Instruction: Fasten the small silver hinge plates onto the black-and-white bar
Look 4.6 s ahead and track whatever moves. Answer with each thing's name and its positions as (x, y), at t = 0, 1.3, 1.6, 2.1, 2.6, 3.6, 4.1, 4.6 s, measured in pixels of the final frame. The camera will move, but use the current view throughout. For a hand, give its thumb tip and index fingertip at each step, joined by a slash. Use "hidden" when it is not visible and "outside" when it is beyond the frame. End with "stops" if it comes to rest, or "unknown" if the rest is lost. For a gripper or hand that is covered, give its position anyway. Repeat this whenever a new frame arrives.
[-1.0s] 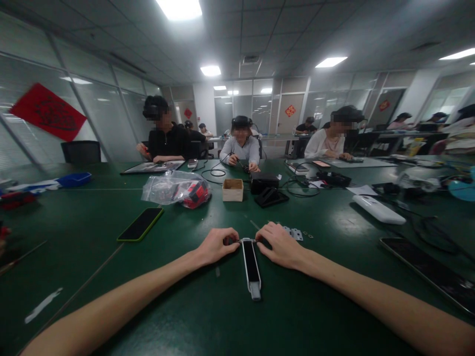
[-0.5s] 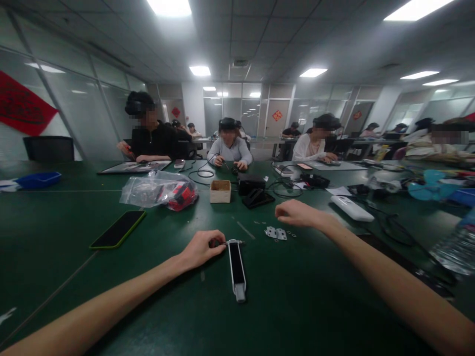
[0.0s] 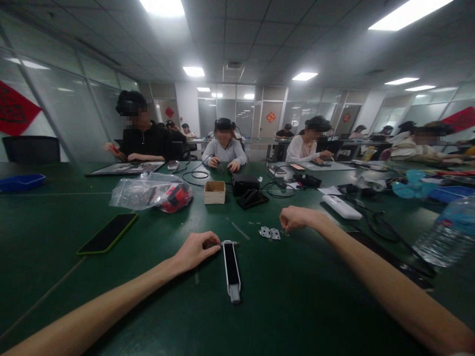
right hand: (291, 232)/(287, 232) (276, 239)/(273, 240) (276, 241)/(273, 243) (274, 242)/(271, 242) (255, 238)/(257, 241) (238, 240)/(236, 241) (237, 245)/(235, 246) (236, 244)/(235, 246)

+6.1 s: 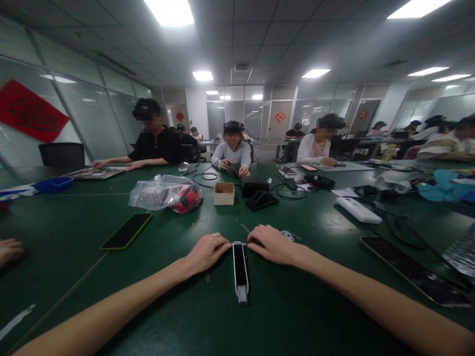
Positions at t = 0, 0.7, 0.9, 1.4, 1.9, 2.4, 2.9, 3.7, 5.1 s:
small silver hinge plate: (285, 233) (273, 233) (272, 233) (240, 232) (217, 231) (212, 245) (217, 253) (224, 251) hidden
left hand: (231, 245)/(232, 248) (228, 247)/(228, 248) (229, 248)/(229, 249) (231, 249)/(230, 249) (226, 227)/(224, 239) (223, 239)/(222, 236) (226, 243)/(225, 245) (228, 243)/(229, 246) (227, 251)/(230, 250)
right hand: (250, 242)/(251, 242) (279, 231)/(284, 235) (277, 230)/(282, 233) (250, 227)/(256, 234) (228, 228)/(234, 238) (252, 239)/(251, 240) (254, 246)/(251, 248) (252, 247)/(251, 251) (261, 233)/(260, 232)

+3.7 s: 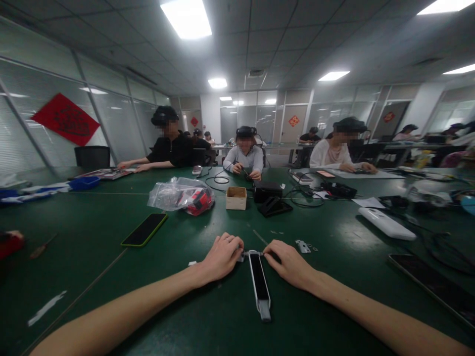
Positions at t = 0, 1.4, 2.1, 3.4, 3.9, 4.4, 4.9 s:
small silver hinge plate: (303, 246) hidden hidden (268, 261) stops
left hand: (241, 248)/(242, 251) (240, 256)/(243, 256) stops
right hand: (266, 254)/(264, 258) (276, 240)/(274, 240) (298, 237)/(301, 243) (269, 258)/(271, 263) (266, 260)/(265, 257) (286, 232)/(285, 232) (304, 244)/(300, 241)

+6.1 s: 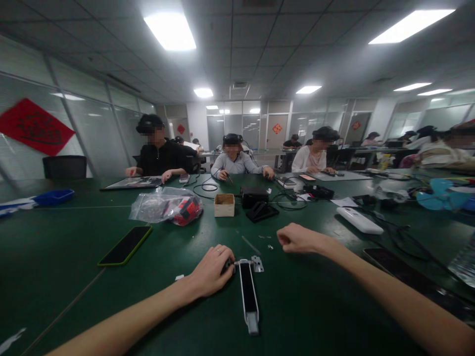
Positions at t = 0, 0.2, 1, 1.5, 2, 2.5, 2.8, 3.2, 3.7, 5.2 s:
left hand: (233, 266)/(235, 263) (233, 266)/(235, 263) (233, 266)/(235, 263) (232, 266)/(235, 264) (233, 266)/(235, 263) (233, 266)/(235, 264) (231, 266)/(234, 262) (244, 269)/(245, 266) (239, 268)/(242, 264) (234, 266)/(235, 264)
right hand: (287, 248)/(286, 249) (266, 261)/(266, 260) (255, 260)/(254, 260) (256, 264)/(253, 262) (289, 244)/(286, 240) unknown

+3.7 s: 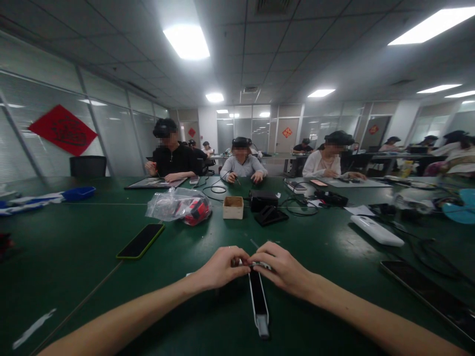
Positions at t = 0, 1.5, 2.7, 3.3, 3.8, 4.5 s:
left hand: (248, 271)/(251, 268) (243, 269)/(243, 267) (242, 268)/(245, 265) (240, 268)/(245, 265) (243, 264)/(245, 265) (243, 263)/(245, 265)
right hand: (258, 268)/(251, 264) (265, 267)/(262, 268) (265, 267)/(262, 268) (279, 248)/(275, 245) (284, 254)/(279, 251) (274, 259)/(270, 261)

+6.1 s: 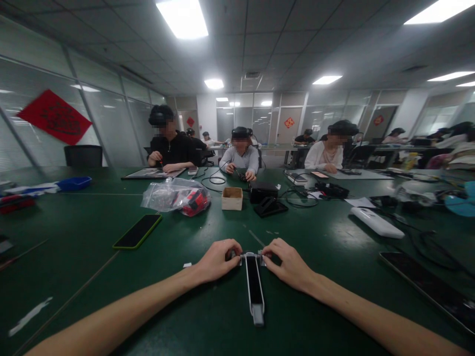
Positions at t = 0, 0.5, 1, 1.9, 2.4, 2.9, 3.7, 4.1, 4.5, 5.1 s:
left hand: (239, 259)/(242, 256) (239, 259)/(242, 256) (239, 259)/(242, 256) (240, 259)/(242, 256) (239, 259)/(242, 256) (240, 258)/(242, 256) (238, 255)/(240, 251) (243, 243)/(242, 245) (240, 241)/(235, 242) (242, 249)/(241, 248)
right hand: (265, 257)/(262, 258) (265, 256)/(262, 258) (265, 255)/(263, 258) (265, 255)/(263, 257) (264, 257)/(262, 258) (264, 258)/(263, 256) (279, 244)/(276, 243) (252, 240)/(251, 239) (239, 239)/(236, 237) (240, 250)/(238, 246)

